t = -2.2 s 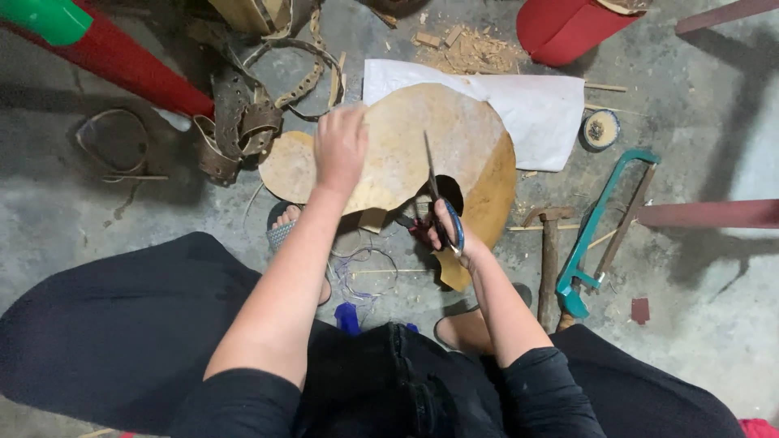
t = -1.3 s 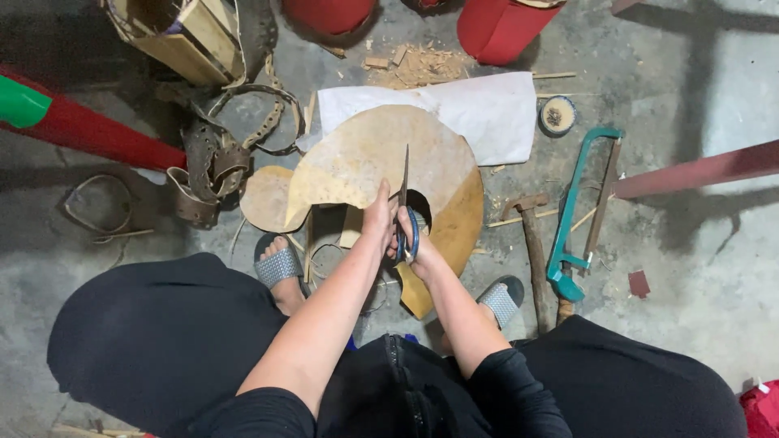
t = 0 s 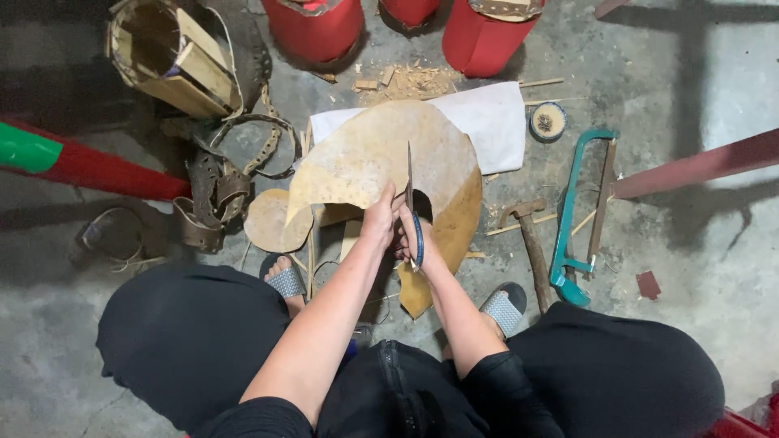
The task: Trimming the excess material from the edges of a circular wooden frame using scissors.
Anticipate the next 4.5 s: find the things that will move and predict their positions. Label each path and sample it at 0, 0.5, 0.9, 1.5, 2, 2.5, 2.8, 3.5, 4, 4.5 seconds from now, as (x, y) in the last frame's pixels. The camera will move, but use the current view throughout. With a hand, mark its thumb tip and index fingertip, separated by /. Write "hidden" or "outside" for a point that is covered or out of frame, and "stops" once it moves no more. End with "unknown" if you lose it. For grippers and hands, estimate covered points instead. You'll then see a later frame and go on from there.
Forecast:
blue-handled scissors: (411, 211) (414, 197) (422, 178) (426, 186) (427, 207) (434, 227) (447, 283) (525, 212) (439, 223) (431, 227)
large curved rawhide sheet: (402, 163) (412, 151) (421, 132) (422, 140) (416, 156) (400, 163) (386, 108) (433, 153) (393, 138) (382, 138)
left hand: (389, 182)/(394, 187) (398, 170)/(403, 180) (406, 153)/(417, 193) (419, 167)/(410, 182) (411, 183)/(408, 193) (418, 187)/(399, 191) (389, 150)/(399, 154) (422, 202)/(442, 201) (249, 218)/(236, 224) (254, 228)/(253, 236)
right hand: (404, 206)/(400, 234) (413, 195)/(396, 215) (419, 173)/(405, 210) (424, 179)/(410, 210) (421, 196)/(397, 209) (447, 225)/(406, 251) (478, 305)/(418, 301) (485, 219)/(490, 208) (406, 214)/(423, 220) (406, 232)/(413, 236)

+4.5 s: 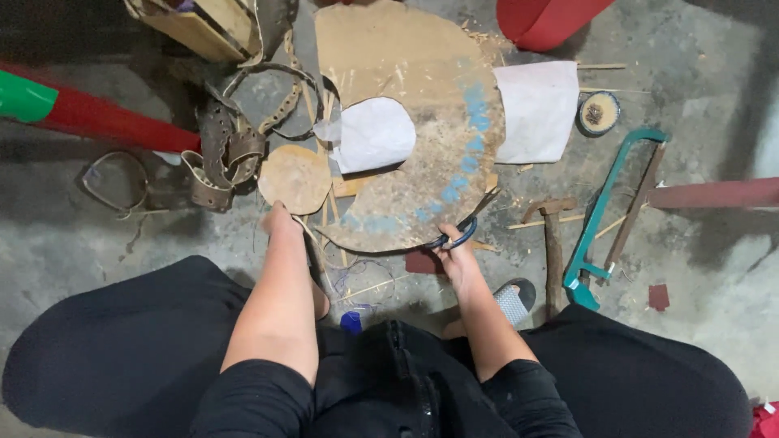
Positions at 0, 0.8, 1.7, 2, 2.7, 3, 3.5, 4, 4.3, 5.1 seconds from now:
small round rawhide disc: (295, 179) (391, 201) (394, 206) (395, 206) (397, 202) (399, 201) stops
left hand: (280, 196)/(278, 204) (367, 211)/(355, 208) (373, 197)/(357, 193) (371, 194)/(355, 194) (373, 191)/(357, 194) (374, 188)/(359, 194) (378, 204)/(368, 199) (379, 204)/(369, 198) (376, 199)/(368, 199) (372, 193)/(368, 202)

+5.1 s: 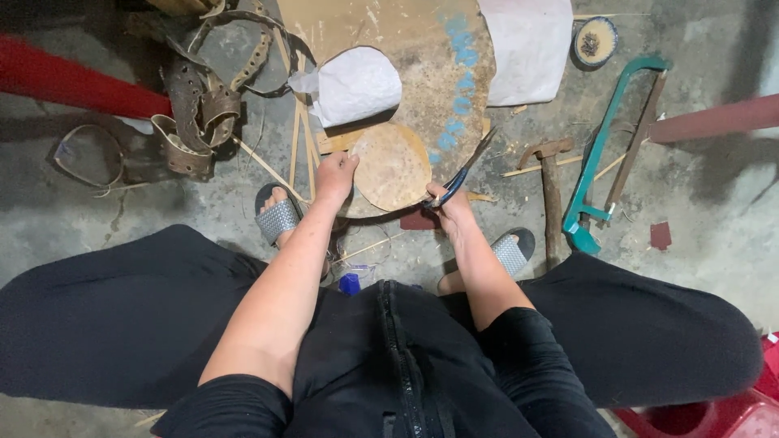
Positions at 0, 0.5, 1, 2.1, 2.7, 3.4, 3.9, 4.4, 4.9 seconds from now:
blue-handled scissors: (461, 174) (460, 174) (463, 175) (455, 173) (458, 172) (442, 241) (434, 242) (429, 223) (427, 221)
left hand: (355, 157)/(351, 167) (355, 160)/(352, 166) (349, 153)/(352, 158) (352, 148)/(355, 149) (374, 184)/(382, 191) (391, 193)/(389, 198) (391, 191)/(386, 195) (390, 192)/(389, 202) (394, 192)/(398, 204)
right hand: (425, 185)/(434, 186) (423, 185)/(432, 184) (426, 185)/(435, 184) (421, 184)/(428, 184) (420, 181)/(428, 181) (437, 248)/(423, 268) (434, 253)/(417, 262) (422, 231)/(406, 247) (403, 225)/(399, 257)

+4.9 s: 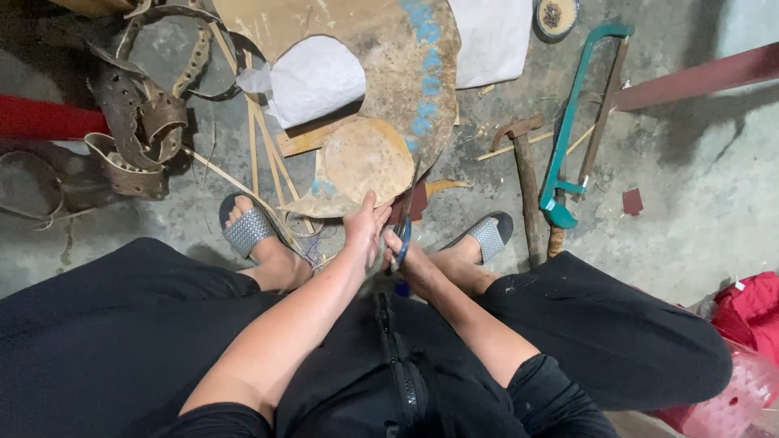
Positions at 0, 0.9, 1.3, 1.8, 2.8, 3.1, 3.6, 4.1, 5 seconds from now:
blue-handled scissors: (407, 217) (410, 216) (409, 216) (411, 208) (415, 206) (416, 209) (425, 206) (424, 207) (429, 197)
left hand: (370, 189)/(374, 200) (373, 187)/(378, 195) (373, 185)/(379, 192) (374, 185)/(384, 191) (371, 184)/(373, 193) (372, 180)/(375, 190) (380, 182)/(384, 186) stops
right hand: (383, 223)/(381, 256) (385, 212)/(378, 241) (388, 214)/(380, 241) (405, 198)/(392, 224) (427, 205)/(394, 232) (423, 218)/(396, 232) (413, 218)/(403, 231) (410, 223)/(406, 240) (420, 207)/(418, 228)

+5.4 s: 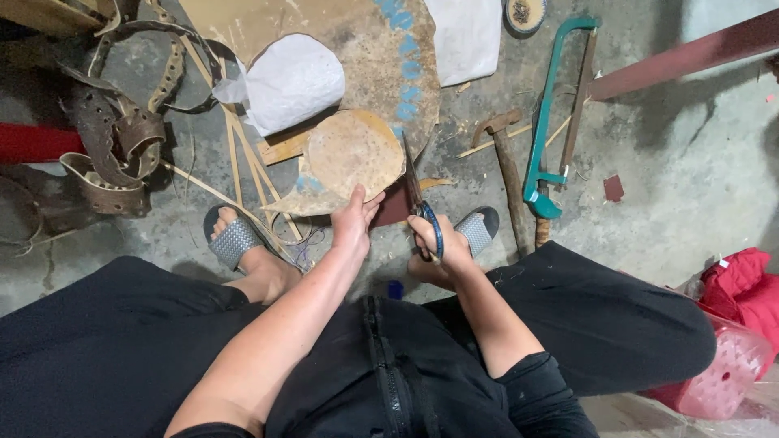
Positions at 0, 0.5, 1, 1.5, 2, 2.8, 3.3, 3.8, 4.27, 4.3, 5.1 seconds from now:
blue-handled scissors: (416, 198) (417, 190) (423, 187) (415, 177) (415, 177) (407, 201) (412, 194) (415, 192) (417, 183) (416, 183) (421, 176)
right hand: (412, 219)/(419, 242) (412, 197)/(417, 223) (424, 212)/(436, 231) (415, 174)/(418, 207) (407, 190)/(423, 218) (408, 204)/(395, 231) (401, 206)/(410, 225) (409, 212)/(417, 232) (412, 197)/(424, 217) (413, 199)/(427, 217) (415, 184)/(431, 208)

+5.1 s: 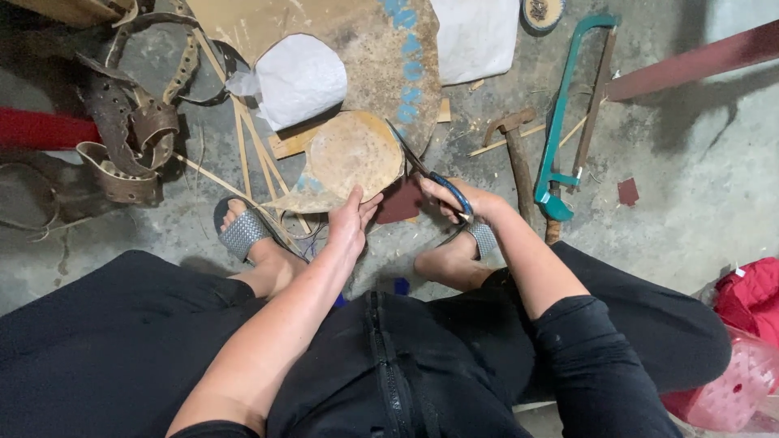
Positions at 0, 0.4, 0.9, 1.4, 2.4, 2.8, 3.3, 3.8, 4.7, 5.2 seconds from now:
blue-handled scissors: (427, 173) (433, 171) (431, 169) (417, 173) (422, 168) (421, 165) (417, 158) (411, 165) (411, 159) (419, 164)
large curved rawhide sheet: (368, 51) (369, 49) (360, 50) (358, 48) (359, 50) (358, 51) (354, 49) (356, 49) (351, 53) (359, 50)
left hand: (359, 188)/(358, 190) (358, 189)/(354, 188) (354, 190)/(355, 190) (354, 192)/(353, 190) (354, 192)/(352, 191) (352, 194)/(351, 193) (349, 196)/(345, 194) stops
right hand: (421, 180)/(436, 206) (430, 183)/(452, 206) (431, 190)/(450, 200) (422, 171)/(418, 203) (419, 183)/(437, 200) (418, 170)/(437, 199) (418, 155)/(429, 185) (410, 164)/(422, 193) (405, 168)/(427, 192) (416, 180)/(438, 195)

